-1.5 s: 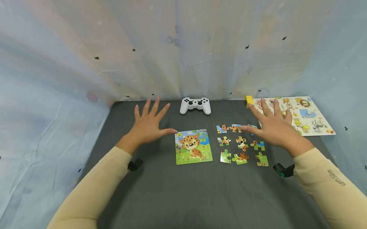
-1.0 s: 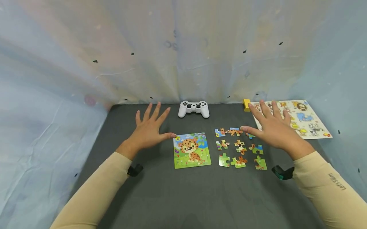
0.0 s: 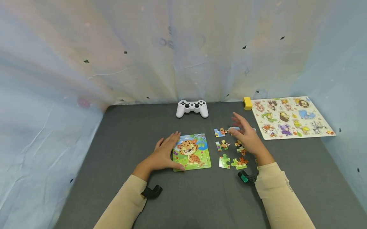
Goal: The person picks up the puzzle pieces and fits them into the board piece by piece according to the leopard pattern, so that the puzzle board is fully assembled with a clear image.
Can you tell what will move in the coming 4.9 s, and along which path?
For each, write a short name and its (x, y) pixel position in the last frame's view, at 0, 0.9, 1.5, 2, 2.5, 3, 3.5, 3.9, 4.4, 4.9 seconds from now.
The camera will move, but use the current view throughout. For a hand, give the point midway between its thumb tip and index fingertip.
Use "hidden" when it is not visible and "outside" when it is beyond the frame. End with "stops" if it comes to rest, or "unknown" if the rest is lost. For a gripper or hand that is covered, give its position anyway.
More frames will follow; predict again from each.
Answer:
blue corner puzzle piece with sun: (220, 132) (221, 133) (221, 134) (223, 135) (220, 133) (195, 146) (193, 146) (188, 141) (183, 139) (182, 138)
right hand: (229, 121) (223, 132) (221, 135) (223, 135) (220, 134) (196, 149) (195, 155) (188, 154) (179, 152) (181, 151)

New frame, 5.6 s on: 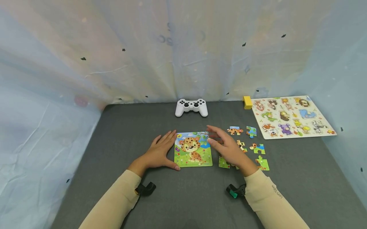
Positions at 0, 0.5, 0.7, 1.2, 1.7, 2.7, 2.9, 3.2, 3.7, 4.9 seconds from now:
leopard forehead puzzle piece: (235, 130) (235, 130) (235, 130) (235, 130) (234, 133) (232, 132) (223, 134) (206, 143) (195, 143) (191, 141)
right hand: (206, 133) (238, 119) (247, 116) (245, 122) (236, 132) (233, 130) (225, 132) (209, 140) (196, 147) (188, 144)

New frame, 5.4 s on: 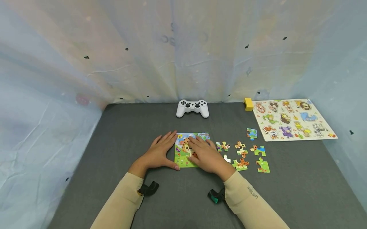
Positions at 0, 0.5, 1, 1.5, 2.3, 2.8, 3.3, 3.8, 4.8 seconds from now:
blue corner puzzle piece with tree: (252, 133) (252, 133) (252, 133) (252, 133) (252, 133) (252, 134) (249, 135) (250, 135) (222, 144)
right hand: (185, 151) (185, 151) (193, 138) (228, 124) (263, 124) (248, 130) (248, 133) (250, 132) (222, 141)

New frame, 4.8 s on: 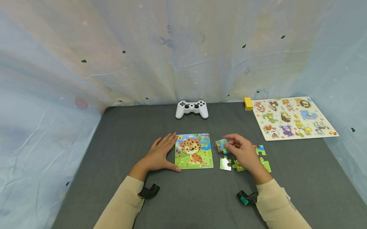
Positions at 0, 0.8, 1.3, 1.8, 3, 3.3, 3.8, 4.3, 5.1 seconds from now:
blue corner puzzle piece with tree: (222, 145) (205, 140) stops
right hand: (222, 141) (205, 137) (202, 140) (196, 150) (229, 132) (243, 128) (226, 143) (226, 149) (224, 149)

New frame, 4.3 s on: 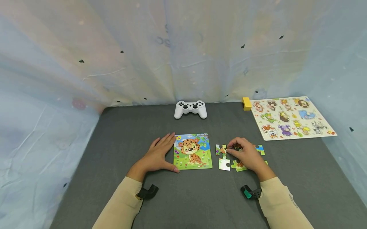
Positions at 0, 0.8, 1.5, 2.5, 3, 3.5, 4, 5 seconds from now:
edge puzzle piece with purple flowers: (221, 149) (224, 149) (219, 145) (187, 152) (184, 149) (180, 151) stops
right hand: (225, 149) (223, 149) (218, 146) (189, 152) (185, 151) (181, 159) (180, 159) (187, 159)

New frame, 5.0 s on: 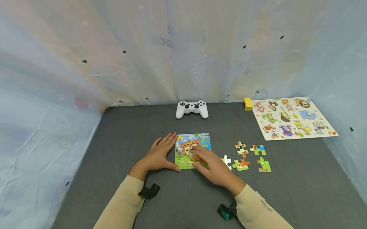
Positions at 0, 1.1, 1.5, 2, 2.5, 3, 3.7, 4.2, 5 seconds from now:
green grass corner puzzle piece: (227, 162) (227, 162) (226, 164) (223, 166) (204, 169) (192, 158) (183, 160) stops
right hand: (189, 158) (227, 148) (223, 162) (217, 159) (201, 164) (190, 154) (181, 157) stops

